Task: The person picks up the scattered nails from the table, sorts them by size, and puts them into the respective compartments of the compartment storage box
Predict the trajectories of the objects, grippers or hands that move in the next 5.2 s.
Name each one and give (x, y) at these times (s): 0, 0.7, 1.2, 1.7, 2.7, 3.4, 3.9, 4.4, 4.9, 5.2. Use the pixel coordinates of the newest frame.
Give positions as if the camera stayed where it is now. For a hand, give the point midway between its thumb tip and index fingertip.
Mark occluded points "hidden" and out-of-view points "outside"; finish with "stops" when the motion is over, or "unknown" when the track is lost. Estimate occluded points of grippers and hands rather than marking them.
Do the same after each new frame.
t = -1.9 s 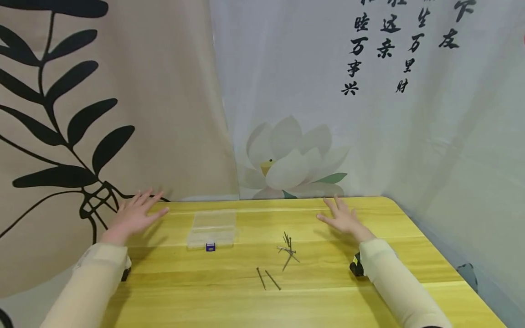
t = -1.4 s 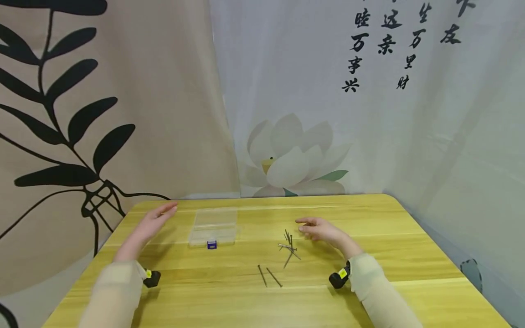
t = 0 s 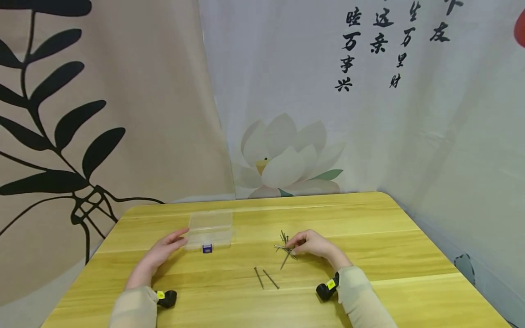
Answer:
long dark metal nail: (288, 243) (291, 242) (292, 244) (293, 242) (294, 245) (294, 236) (296, 223) (296, 222) (295, 224) (294, 219)
right hand: (284, 249) (284, 249) (285, 245) (293, 233) (293, 240) (296, 233) (300, 222) (299, 221) (299, 222) (298, 217)

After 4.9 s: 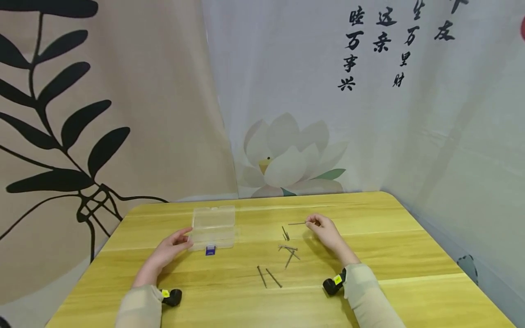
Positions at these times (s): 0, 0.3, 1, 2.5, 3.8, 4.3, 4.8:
long dark metal nail: (297, 223) (296, 219) (286, 204) (239, 210) (225, 229) (223, 231) (223, 234)
right hand: (301, 222) (300, 217) (288, 203) (242, 207) (226, 226) (224, 228) (230, 220)

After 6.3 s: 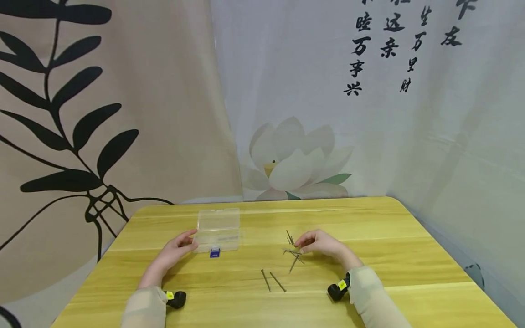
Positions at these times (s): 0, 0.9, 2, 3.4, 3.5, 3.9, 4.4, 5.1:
long dark metal nail: (294, 263) (293, 264) (291, 261) (291, 260) (291, 260) (291, 260) (292, 258) (298, 241)
right hand: (293, 248) (291, 255) (294, 258) (295, 255) (295, 256) (294, 256) (295, 257) (302, 239)

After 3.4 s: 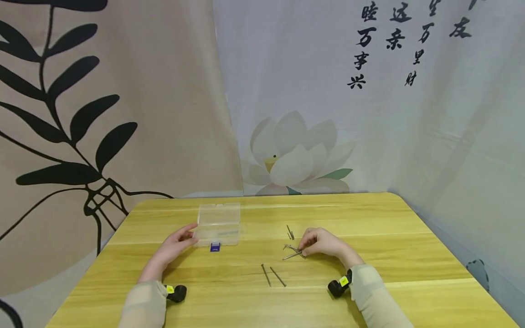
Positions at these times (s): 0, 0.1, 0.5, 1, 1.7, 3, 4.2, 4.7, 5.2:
long dark metal nail: (291, 256) (291, 256) (291, 256) (292, 254) (298, 237) (298, 219) (264, 211) (253, 212) (238, 216)
right hand: (296, 251) (296, 251) (294, 252) (295, 253) (302, 235) (302, 219) (267, 209) (255, 209) (241, 214)

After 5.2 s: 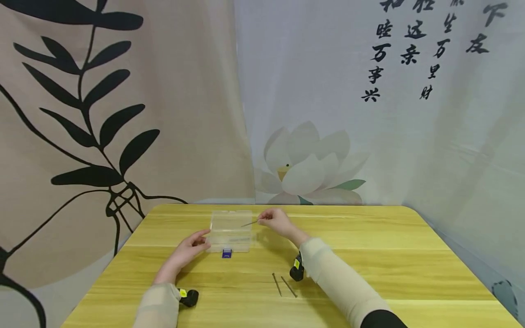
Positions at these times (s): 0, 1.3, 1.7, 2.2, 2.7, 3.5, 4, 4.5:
long dark metal nail: (250, 223) (240, 238) hidden hidden hidden hidden hidden hidden
right hand: (253, 221) (246, 231) (274, 227) (303, 239) (309, 254) stops

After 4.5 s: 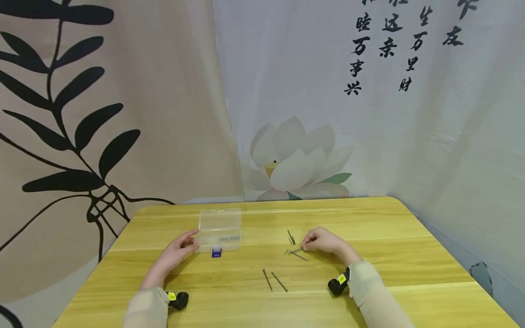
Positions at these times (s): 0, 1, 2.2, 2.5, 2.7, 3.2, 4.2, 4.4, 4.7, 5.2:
long dark metal nail: (296, 250) (296, 229) (274, 214) (259, 211) (252, 209) (238, 207) (225, 227) (228, 229) (229, 232) (232, 234)
right hand: (297, 246) (300, 227) (277, 214) (263, 210) (255, 208) (242, 205) (229, 225) (230, 226) (231, 227) (236, 221)

